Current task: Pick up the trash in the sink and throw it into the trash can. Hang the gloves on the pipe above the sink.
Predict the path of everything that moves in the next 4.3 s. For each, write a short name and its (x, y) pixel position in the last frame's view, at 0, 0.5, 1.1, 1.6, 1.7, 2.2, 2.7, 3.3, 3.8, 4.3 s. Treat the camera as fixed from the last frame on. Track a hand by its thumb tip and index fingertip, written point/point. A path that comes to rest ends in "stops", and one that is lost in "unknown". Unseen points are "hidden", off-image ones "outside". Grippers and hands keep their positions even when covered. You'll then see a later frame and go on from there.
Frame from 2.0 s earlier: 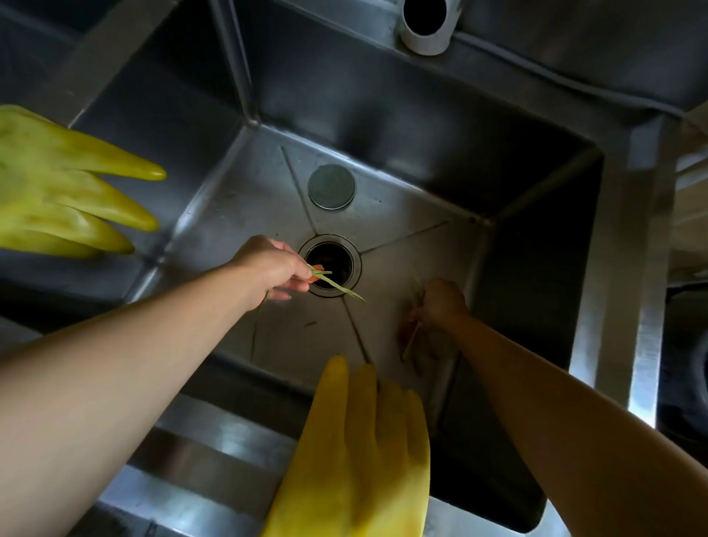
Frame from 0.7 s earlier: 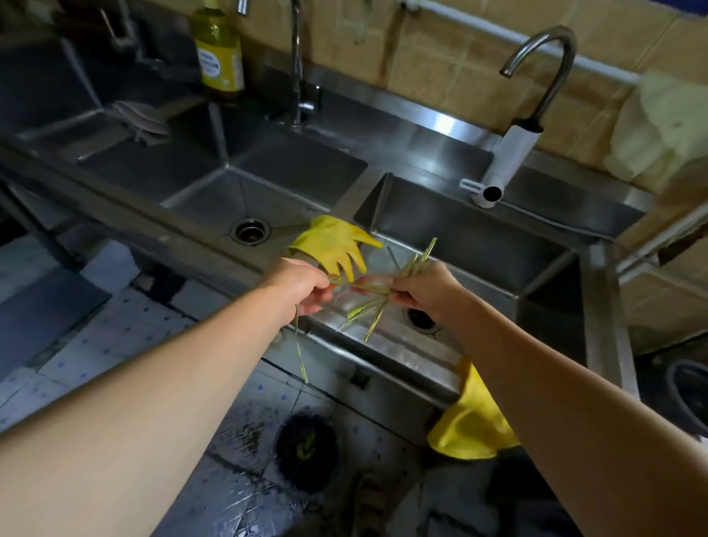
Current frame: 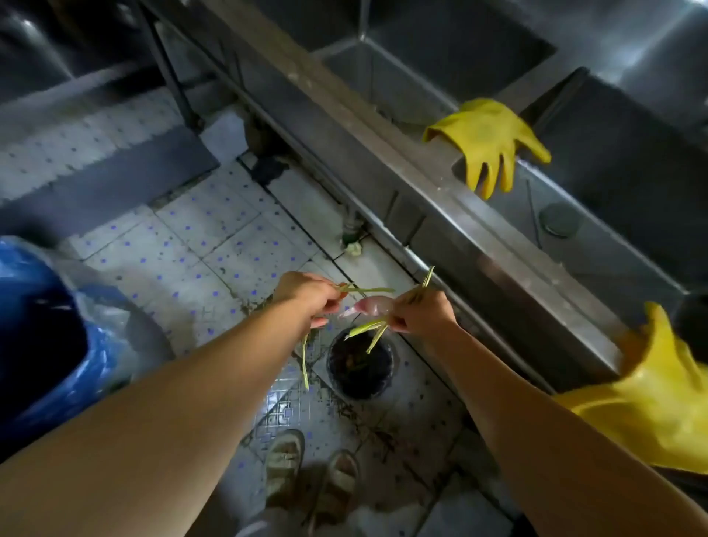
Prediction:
thin green vegetable stalk: (306, 338) (331, 371) hidden hidden hidden hidden hidden hidden hidden hidden
bunch of vegetable scraps: (379, 314) (365, 355) (362, 363) (362, 363) (362, 363) hidden hidden hidden hidden hidden
yellow rubber glove: (647, 401) (647, 401) (647, 401) (647, 401) (647, 401) (647, 401) (647, 401) (607, 384) (630, 326) (577, 197)
yellow rubber glove: (487, 137) (487, 137) (487, 137) (487, 137) (487, 137) (487, 137) (487, 137) (487, 137) (487, 137) (496, 151)
left hand: (340, 291)/(339, 287) (346, 341)/(347, 340) (348, 332)/(349, 343) (365, 311)/(368, 319) (368, 302)/(372, 310) (427, 279)/(430, 288) (660, 368)/(626, 361) (664, 333)/(638, 329) (627, 207)/(648, 203) (535, 101)/(547, 93)
right hand: (394, 311)/(395, 311) (381, 350)/(382, 361) (373, 360)/(377, 354) (383, 342)/(386, 338) (386, 336)/(392, 327) (457, 333)/(463, 331) outside (695, 417)/(699, 423) outside (690, 145)/(690, 142)

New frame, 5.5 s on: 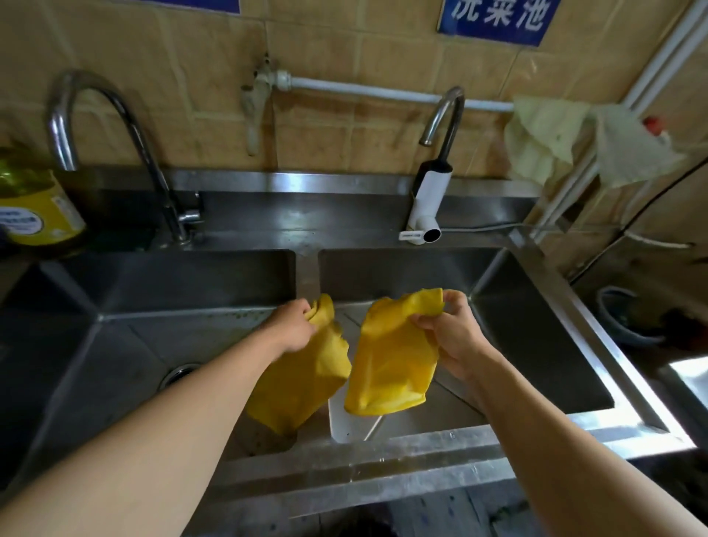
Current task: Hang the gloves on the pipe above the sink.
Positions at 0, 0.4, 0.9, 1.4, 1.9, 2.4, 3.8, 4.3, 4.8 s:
yellow rubber glove: (393, 352) (401, 297) (446, 293) (424, 252) (361, 152) (309, 78) (287, 124) stops
yellow rubber glove: (301, 374) (348, 295) (389, 290) (374, 257) (329, 162) (281, 85) (249, 116) (247, 108) (241, 122)
left hand: (314, 325)/(312, 325) (370, 284)/(381, 265) (439, 253)/(422, 238) (413, 210)/(394, 191) (337, 53)/(340, 72) outside/(268, 2) (227, 102)/(213, 94) (225, 84)/(221, 92) (238, 213)/(227, 208)
right hand: (408, 315)/(428, 292) (440, 272)/(456, 231) (466, 268)/(474, 216) (452, 210)/(445, 206) (376, 100)/(371, 77) (332, 62)/(328, 34) (290, 84)/(290, 73) (286, 101)/(292, 90) (281, 211)/(297, 179)

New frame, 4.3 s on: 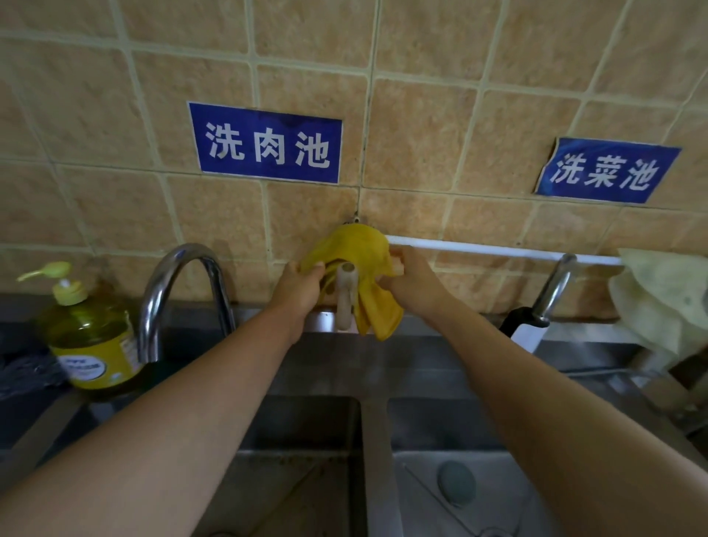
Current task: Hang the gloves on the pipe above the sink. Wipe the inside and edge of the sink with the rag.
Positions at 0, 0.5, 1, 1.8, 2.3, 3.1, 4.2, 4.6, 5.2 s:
yellow rubber glove: (330, 264) (322, 277) (322, 277) (322, 277) hidden hidden hidden hidden hidden
gray-brown rag: outside outside outside outside outside (29, 457) outside outside outside
left hand: (320, 258)/(311, 257) (329, 424)/(310, 401) outside outside outside outside outside outside outside
right hand: (380, 274)/(384, 258) (378, 419)/(392, 365) (254, 536)/(276, 452) outside/(24, 471) outside (14, 467)/outside outside outside outside

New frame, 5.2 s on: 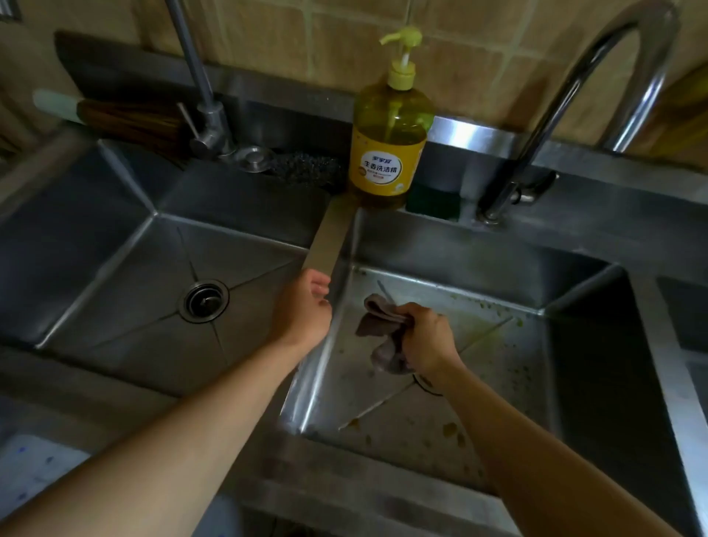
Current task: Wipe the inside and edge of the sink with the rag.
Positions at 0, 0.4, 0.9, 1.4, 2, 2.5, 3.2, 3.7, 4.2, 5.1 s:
gray-brown rag: (385, 330) (394, 296) (388, 284) (377, 284) (383, 304) (370, 286) (365, 314) (362, 325) (357, 368) (351, 424)
left hand: (320, 300)/(329, 280) (355, 259)/(366, 236) (347, 277)/(353, 269) (357, 273)/(353, 263) (356, 291)/(355, 278) (349, 301)/(348, 286) (341, 326)/(337, 314) (331, 350)/(328, 340) (330, 363)/(325, 358) (322, 404)/(318, 399)
right hand: (412, 328)/(393, 312) (411, 289)/(390, 289) (377, 305)/(376, 275) (384, 281)/(386, 274) (381, 318)/(369, 293) (369, 305)/(353, 283) (367, 326)/(349, 308) (371, 347)/(350, 327) (348, 374)/(330, 357) (366, 442)/(342, 444)

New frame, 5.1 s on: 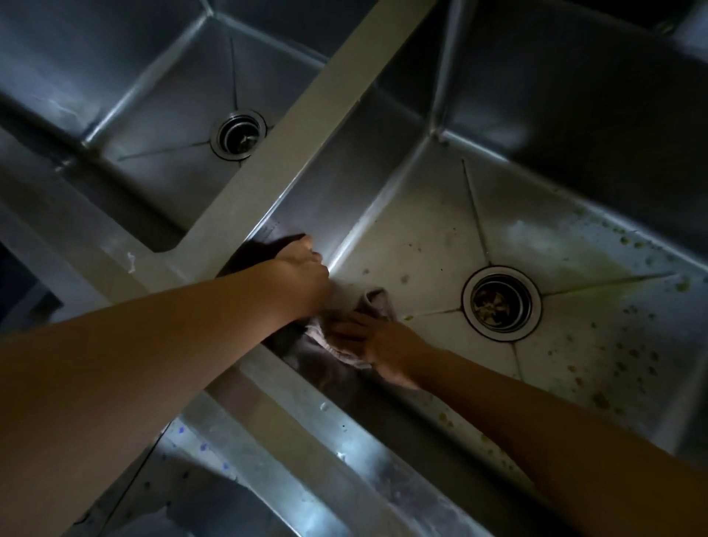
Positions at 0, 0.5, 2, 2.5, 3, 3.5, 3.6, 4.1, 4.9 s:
gray-brown rag: (352, 329) (411, 255) (431, 233) (484, 181) (576, 206) (629, 240) (651, 252) (678, 272) (567, 277)
left hand: (317, 293)/(320, 286) (325, 276)/(316, 274) (402, 203)/(410, 187) (429, 183)/(443, 172) (480, 200)/(495, 188) (521, 214)/(531, 208) (532, 219)/(539, 214) (579, 238)/(588, 233) (523, 249)/(545, 239)
right hand: (360, 356)/(336, 346) (408, 280)/(390, 250) (423, 250)/(416, 233) (483, 206)/(488, 181) (547, 227)/(571, 181) (622, 261)/(635, 234) (643, 276)/(660, 251) (665, 290)/(682, 254) (571, 301)/(577, 269)

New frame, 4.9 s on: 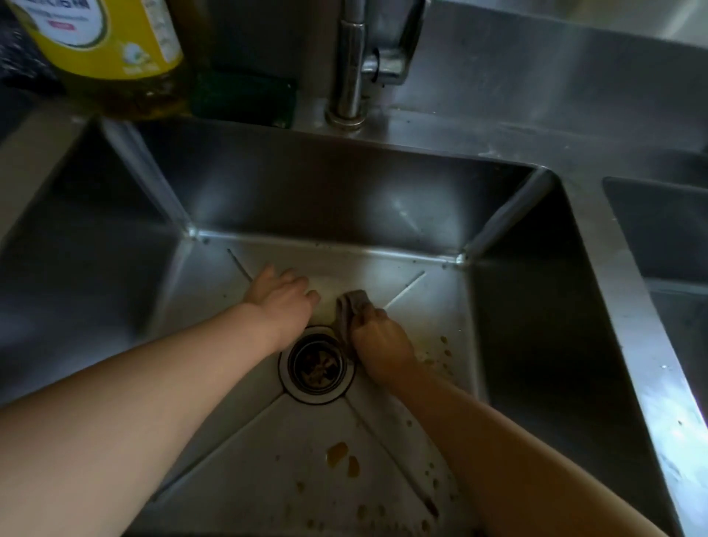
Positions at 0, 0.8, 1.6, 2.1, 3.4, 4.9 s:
gray-brown rag: (353, 313) (306, 308) (270, 311) (263, 344) (446, 319) (351, 398)
left hand: (297, 312)/(316, 293) (251, 299)/(271, 281) (212, 311)/(233, 289) (194, 343)/(217, 316) (323, 342)/(346, 318) (280, 372)/(316, 351)
right hand: (364, 333)/(357, 303) (319, 316)/(310, 288) (278, 307)/(270, 294) (259, 348)/(244, 335) (442, 333)/(440, 296) (347, 391)/(376, 357)

